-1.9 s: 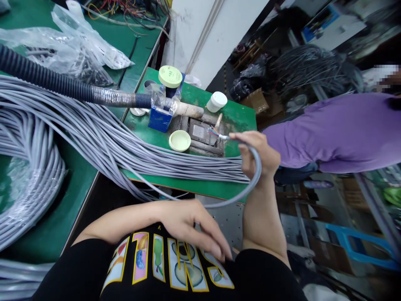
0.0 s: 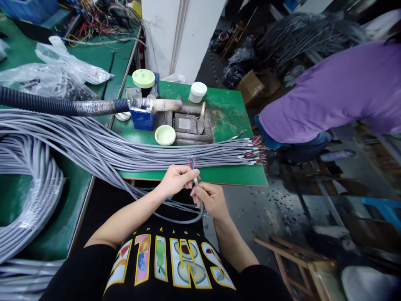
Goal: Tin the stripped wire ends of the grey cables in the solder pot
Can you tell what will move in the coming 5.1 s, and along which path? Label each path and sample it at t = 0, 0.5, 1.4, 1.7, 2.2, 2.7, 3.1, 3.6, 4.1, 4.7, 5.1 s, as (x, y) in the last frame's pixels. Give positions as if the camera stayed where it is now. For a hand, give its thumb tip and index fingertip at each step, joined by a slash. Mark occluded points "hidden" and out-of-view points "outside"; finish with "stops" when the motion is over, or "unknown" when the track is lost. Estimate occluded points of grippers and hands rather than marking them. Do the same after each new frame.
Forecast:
grey cable with stripped ends: (202, 211) (198, 205) (196, 205) (194, 205) (192, 204) (193, 204) (193, 204) (192, 204) (193, 201) (200, 196) (201, 207)
left hand: (202, 171)/(198, 182) (191, 165)/(186, 166) (187, 159)/(184, 158) (186, 157)/(184, 157) (187, 157)/(183, 156) (186, 163)/(186, 163) (182, 157)/(182, 157) (185, 157)/(181, 158) (185, 158)/(182, 160) (190, 162)/(185, 162) (200, 162)/(187, 164)
right hand: (196, 187)/(192, 198) (192, 177)/(188, 187) (187, 177)/(185, 186) (186, 177)/(184, 186) (184, 176)/(182, 186) (185, 175)/(183, 185) (184, 176)/(182, 186) (182, 176)/(181, 186) (187, 173)/(182, 180) (191, 162)/(188, 158) (197, 160)/(198, 162)

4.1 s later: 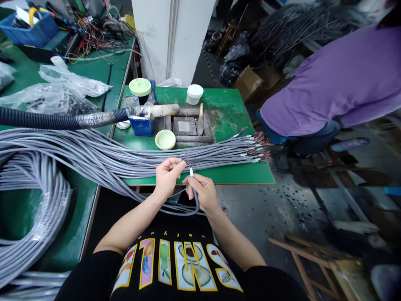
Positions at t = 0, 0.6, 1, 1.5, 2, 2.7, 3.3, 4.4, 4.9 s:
grey cable with stripped ends: (197, 205) (199, 198) (199, 206) (201, 197) (194, 165) (196, 159) (207, 152) (230, 170) (230, 170)
left hand: (185, 162)/(183, 164) (191, 165)/(186, 165) (201, 165)/(187, 168) (193, 160)/(184, 167) (192, 172)/(192, 173) (190, 172)/(189, 172) (190, 171)/(190, 172) (190, 177)/(188, 174) (194, 184)/(192, 177)
right hand: (188, 177)/(185, 184) (191, 166)/(188, 162) (197, 163)/(198, 165) (193, 155)/(194, 157) (164, 136)/(169, 140) (169, 131)/(174, 135) (187, 125)/(191, 128) (229, 212)/(234, 223) (191, 198)/(189, 200)

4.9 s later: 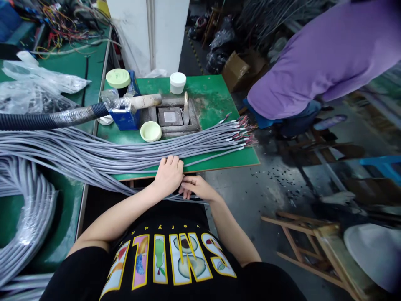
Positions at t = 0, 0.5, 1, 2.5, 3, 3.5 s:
grey cable with stripped ends: (188, 196) (222, 174) (197, 198) (191, 195) stops
left hand: (183, 172)/(180, 166) (191, 167)/(193, 160) (195, 171)/(194, 173) (177, 158)/(172, 161) (176, 158)/(172, 161) (173, 156)/(171, 158)
right hand: (180, 186)/(179, 188) (244, 158)/(233, 158) (190, 179)/(191, 188) (182, 175)/(181, 180) (181, 174)/(181, 180) (180, 173)/(179, 177)

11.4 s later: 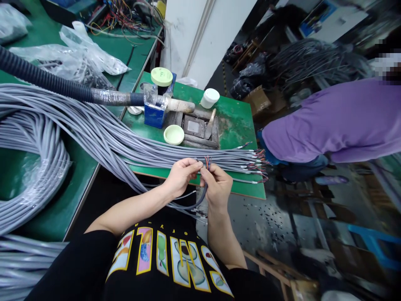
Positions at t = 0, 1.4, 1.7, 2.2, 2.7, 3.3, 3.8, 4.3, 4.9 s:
grey cable with stripped ends: (202, 196) (199, 208) (195, 209) (196, 196) (197, 197) (213, 145) (199, 148) (204, 146) (220, 134)
left hand: (204, 164)/(197, 169) (200, 186)/(205, 188) (198, 190)/(201, 191) (200, 177)/(198, 178) (188, 155)/(194, 156) (209, 212)/(212, 206) unknown
right hand: (201, 168)/(202, 176) (202, 174)/(196, 171) (241, 146)/(229, 153) (202, 161)/(200, 167) (192, 176)/(184, 170) (192, 117)/(188, 119) (176, 120)/(175, 123) (184, 117)/(182, 120) (209, 111)/(206, 113)

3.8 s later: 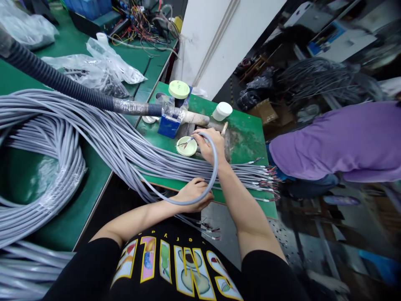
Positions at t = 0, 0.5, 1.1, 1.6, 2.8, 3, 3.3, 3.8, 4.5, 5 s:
grey cable with stripped ends: (216, 163) (221, 163) (235, 149) (229, 149) (223, 224) (224, 224) (224, 225) (222, 226) (225, 205) (214, 208)
right hand: (194, 134)/(191, 136) (202, 132)/(199, 133) (225, 126)/(221, 127) (220, 125)/(217, 128) (222, 216)/(215, 212) (225, 214)/(225, 211) (216, 209)/(216, 209) (216, 208)/(214, 210) (210, 194)/(218, 180) (223, 177)/(218, 178)

